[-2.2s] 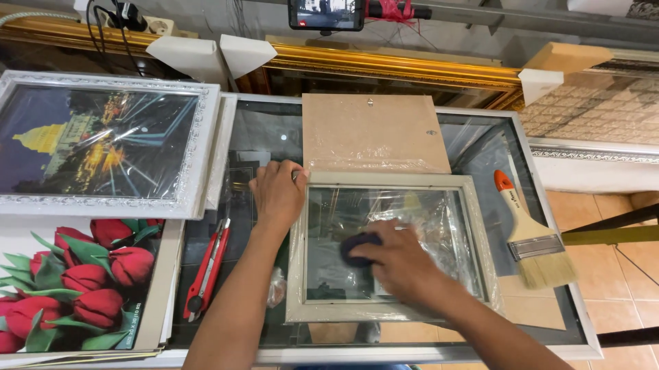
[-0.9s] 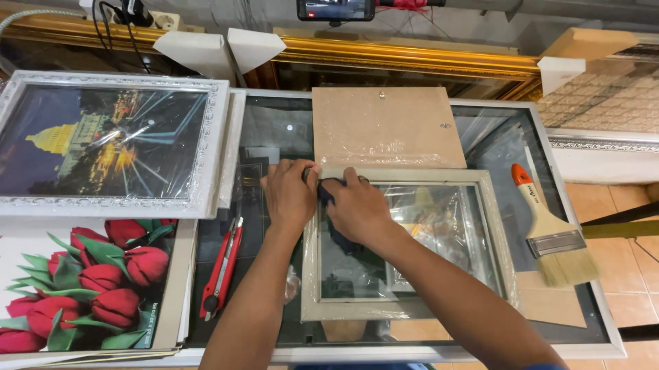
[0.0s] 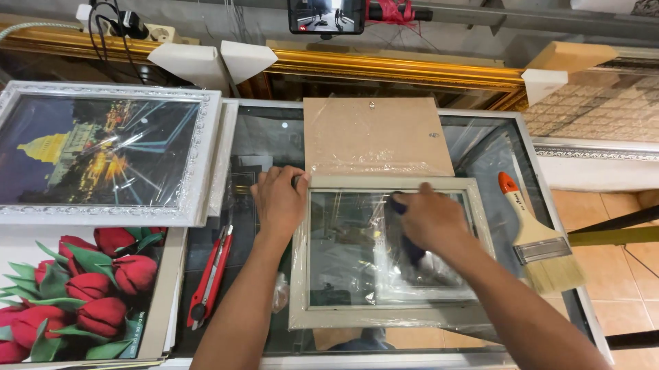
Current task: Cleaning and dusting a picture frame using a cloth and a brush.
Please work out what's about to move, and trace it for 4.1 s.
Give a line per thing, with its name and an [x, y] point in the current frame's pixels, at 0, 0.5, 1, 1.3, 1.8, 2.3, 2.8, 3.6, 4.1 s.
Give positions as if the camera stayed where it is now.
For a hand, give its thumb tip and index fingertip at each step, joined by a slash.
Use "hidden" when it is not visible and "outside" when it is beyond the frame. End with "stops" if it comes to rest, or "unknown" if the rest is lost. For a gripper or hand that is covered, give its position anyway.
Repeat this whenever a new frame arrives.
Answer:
dark navy cloth: [406, 226] [479, 288] [317, 274] [455, 242] [344, 214] [338, 210] [449, 210] [348, 263] [353, 206]
left hand: [306, 177]/[302, 179] [301, 179]/[298, 178] [301, 179]/[299, 178] [307, 177]/[302, 180] [305, 177]/[300, 178] [306, 178]/[303, 179] [305, 178]/[301, 180] [300, 168]/[286, 152] [363, 205]/[350, 174]
right hand: [411, 217]/[405, 206] [494, 293]/[482, 297] [332, 287]/[312, 289] [449, 241]/[452, 218] [348, 234]/[352, 210] [335, 227]/[334, 202] [446, 221]/[457, 205] [355, 268]/[343, 231] [418, 212]/[378, 196]

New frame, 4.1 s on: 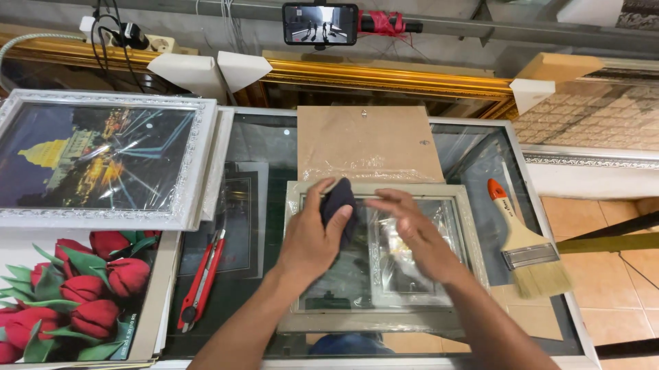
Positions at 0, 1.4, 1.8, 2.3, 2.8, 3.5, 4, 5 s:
dark navy cloth: [339, 208] [315, 200] [412, 232] [324, 219] [448, 216] [397, 204] [452, 212] [437, 284]
left hand: [349, 207]/[337, 176] [326, 216]/[307, 204] [458, 221]/[450, 219] [334, 234]/[316, 220] [447, 231]/[442, 223] [401, 221]/[395, 215] [448, 233]/[442, 227] [420, 281]/[437, 286]
right hand: [401, 214]/[365, 199] [456, 193]/[447, 180] [462, 188]/[450, 180] [455, 196]/[447, 182] stops

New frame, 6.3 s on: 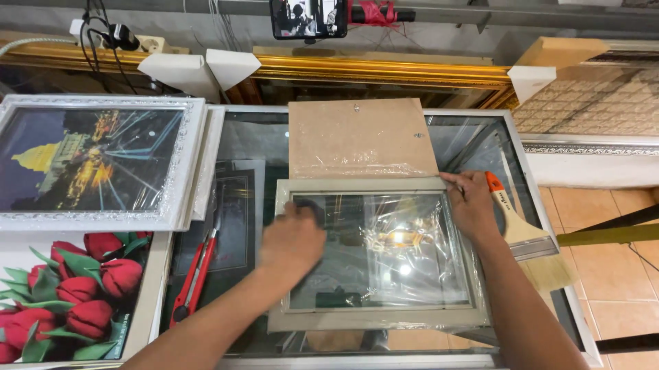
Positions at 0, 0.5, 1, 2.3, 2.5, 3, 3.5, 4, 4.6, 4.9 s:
dark navy cloth: [306, 211] [449, 201] [315, 201] [407, 209] [301, 210] [417, 204] [307, 251] [436, 289] [383, 247] [376, 228]
left hand: [311, 230]/[300, 221] [454, 230]/[448, 218] [322, 225]/[309, 213] [286, 175]/[283, 177] stops
right hand: [449, 188]/[440, 174] [456, 180]/[442, 171] [452, 183]/[442, 172] [402, 224]/[414, 194] [305, 231]/[304, 194] [416, 225]/[422, 198] [321, 266]/[303, 241] [454, 302]/[437, 297] [397, 274]/[379, 240] [372, 251]/[378, 220]

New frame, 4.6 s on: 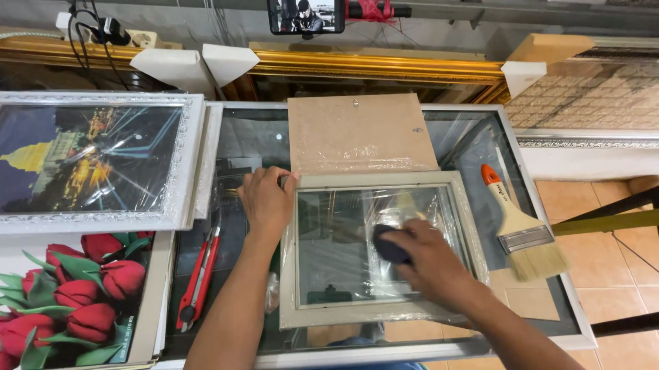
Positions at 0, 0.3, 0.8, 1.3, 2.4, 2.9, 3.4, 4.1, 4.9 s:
dark navy cloth: [390, 244] [378, 225] [434, 206] [296, 205] [450, 207] [381, 277] [431, 238] [445, 211] [474, 112]
right hand: [405, 269]/[386, 237] [379, 248]/[383, 218] [437, 223]/[448, 198] [307, 222]/[301, 198] [455, 218]/[445, 201] [403, 287]/[387, 291] [441, 260]/[430, 232] [444, 225]/[453, 203] [474, 121]/[487, 102]

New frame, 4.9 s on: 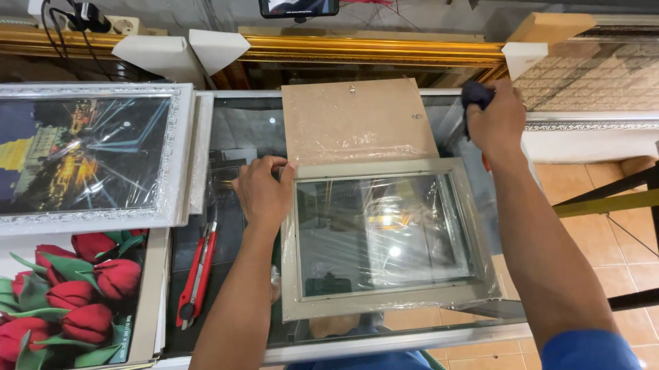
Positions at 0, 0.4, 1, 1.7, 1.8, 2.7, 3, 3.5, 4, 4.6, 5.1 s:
dark navy cloth: [476, 99] [470, 122] stops
paintbrush with orange-tipped handle: [488, 166] [488, 166] [414, 191] [442, 197] [348, 232] [455, 184] [417, 219] [360, 213] [320, 203] [367, 225] [350, 226]
left hand: [294, 166]/[285, 167] [288, 166]/[281, 168] [291, 166]/[283, 170] [294, 165]/[283, 169] [293, 162]/[282, 169] [295, 165]/[286, 169] [295, 168]/[285, 170] [295, 168]/[283, 169] [277, 157]/[278, 169] [380, 246]/[374, 203] [362, 231]/[356, 211]
right hand: [473, 108]/[487, 88] [479, 151]/[509, 137] [417, 170]/[419, 166] [429, 193]/[430, 183] [343, 240]/[338, 218] [465, 181]/[450, 173] [418, 223]/[405, 218] [358, 225]/[353, 208] [316, 217]/[308, 201] [359, 232]/[360, 216] [458, 153]/[446, 154]

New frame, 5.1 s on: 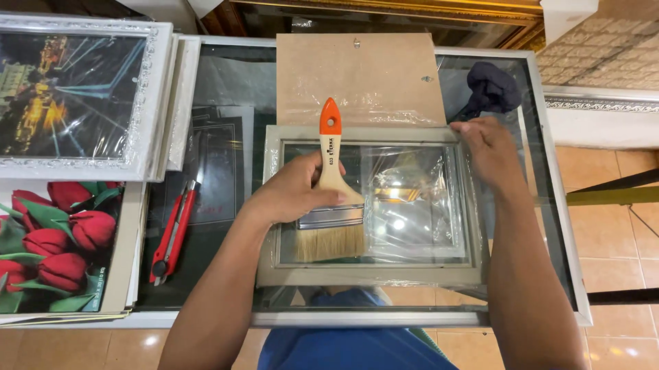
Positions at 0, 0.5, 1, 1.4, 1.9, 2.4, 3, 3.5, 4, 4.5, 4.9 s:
paintbrush with orange-tipped handle: [331, 195] [443, 178] [240, 137] [441, 171] [246, 174] [307, 214] [305, 125] [386, 218] [410, 125] [347, 93] [421, 127]
left hand: [342, 202]/[340, 181] [455, 176]/[459, 165] [245, 138]/[243, 121] [451, 172]/[449, 155] [338, 185]/[340, 167] [311, 222]/[318, 198] [307, 142]/[324, 119] [384, 230]/[369, 231] [408, 141]/[403, 137] [351, 100]/[355, 84] [421, 139]/[424, 129]
right hand: [466, 126]/[452, 125] [490, 114]/[459, 117] [465, 124]/[455, 124] [476, 116]/[451, 123] [469, 116]/[451, 122] [467, 114]/[448, 123] [467, 118]/[455, 128] [472, 114]/[457, 127] [470, 115]/[450, 126] [443, 137]/[446, 122] [442, 139]/[445, 127]

